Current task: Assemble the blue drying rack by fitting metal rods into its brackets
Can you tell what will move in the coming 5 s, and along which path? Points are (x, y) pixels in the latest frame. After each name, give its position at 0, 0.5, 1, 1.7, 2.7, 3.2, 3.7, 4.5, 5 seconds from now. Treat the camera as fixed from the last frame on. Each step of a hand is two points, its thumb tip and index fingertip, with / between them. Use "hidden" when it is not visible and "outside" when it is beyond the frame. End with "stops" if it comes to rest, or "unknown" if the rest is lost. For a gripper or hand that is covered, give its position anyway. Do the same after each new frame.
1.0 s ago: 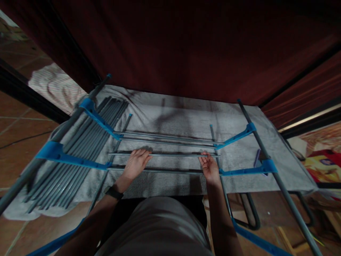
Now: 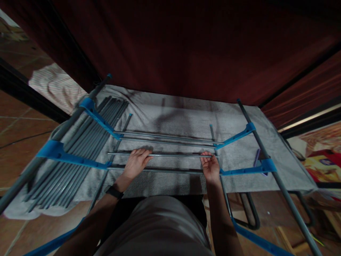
thin silver metal rod: (164, 155) (163, 155) (163, 155) (166, 155) (168, 156) (174, 156) (174, 157) (167, 156) (166, 156)

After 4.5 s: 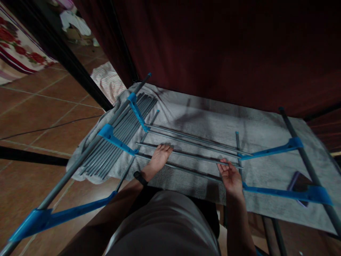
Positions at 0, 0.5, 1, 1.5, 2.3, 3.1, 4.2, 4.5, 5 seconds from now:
thin silver metal rod: (186, 155) (185, 154) (186, 155) (186, 153) (185, 154) (193, 156) (190, 155) (190, 155) (194, 157)
left hand: (169, 153)/(172, 152) (169, 152)/(172, 153) (166, 152)/(173, 151) (174, 151)/(175, 148) (177, 154)/(179, 152) (179, 155)/(184, 154) (180, 157)/(188, 153) (178, 156)/(187, 152) (177, 155)/(183, 152)
right hand: (228, 163)/(229, 163) (230, 165)/(232, 164) (235, 169)/(238, 168) (240, 170)/(244, 170) (239, 168)/(240, 169) (231, 166)/(233, 169) (223, 165)/(226, 164) (224, 164)/(227, 165) (227, 164)/(229, 165)

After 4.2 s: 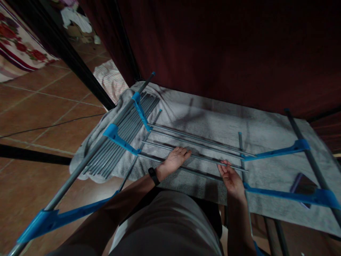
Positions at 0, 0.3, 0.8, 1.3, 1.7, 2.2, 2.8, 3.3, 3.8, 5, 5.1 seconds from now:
left hand: (182, 157)/(191, 153) (181, 156)/(190, 152) (180, 155)/(186, 152) stops

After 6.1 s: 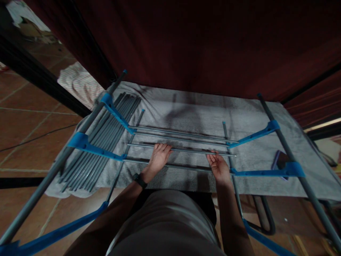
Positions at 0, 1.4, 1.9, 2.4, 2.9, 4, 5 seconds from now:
thin silver metal rod: (181, 150) (180, 150) (178, 151) (178, 150) (177, 150) (191, 153) (179, 152)
right hand: (215, 155)/(218, 155) (216, 154)/(217, 153) (216, 154)/(218, 154) (216, 154)/(218, 153) (216, 154)/(218, 154) (227, 157)/(231, 157) (217, 156)/(220, 155)

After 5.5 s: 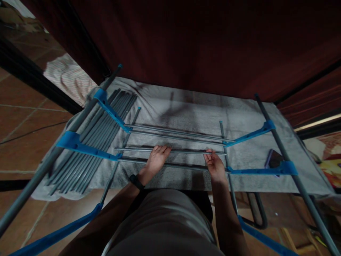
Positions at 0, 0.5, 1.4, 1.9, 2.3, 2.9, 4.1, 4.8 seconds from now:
right hand: (211, 152)/(214, 153) (214, 153)/(220, 153) (216, 153)/(221, 153) (219, 152)/(219, 153) (219, 152)/(219, 153) (220, 151)/(219, 153) (212, 151)/(214, 151) (211, 151)/(213, 151)

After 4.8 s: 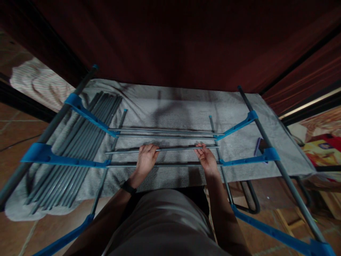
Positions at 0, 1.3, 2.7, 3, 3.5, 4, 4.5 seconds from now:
thin silver metal rod: (163, 149) (166, 148) (168, 144) stops
left hand: (158, 152)/(159, 150) (155, 150)/(158, 148) (154, 149)/(153, 151) (154, 148)/(155, 149) (128, 139)/(138, 143) (133, 141)/(135, 144) (133, 140)/(135, 144)

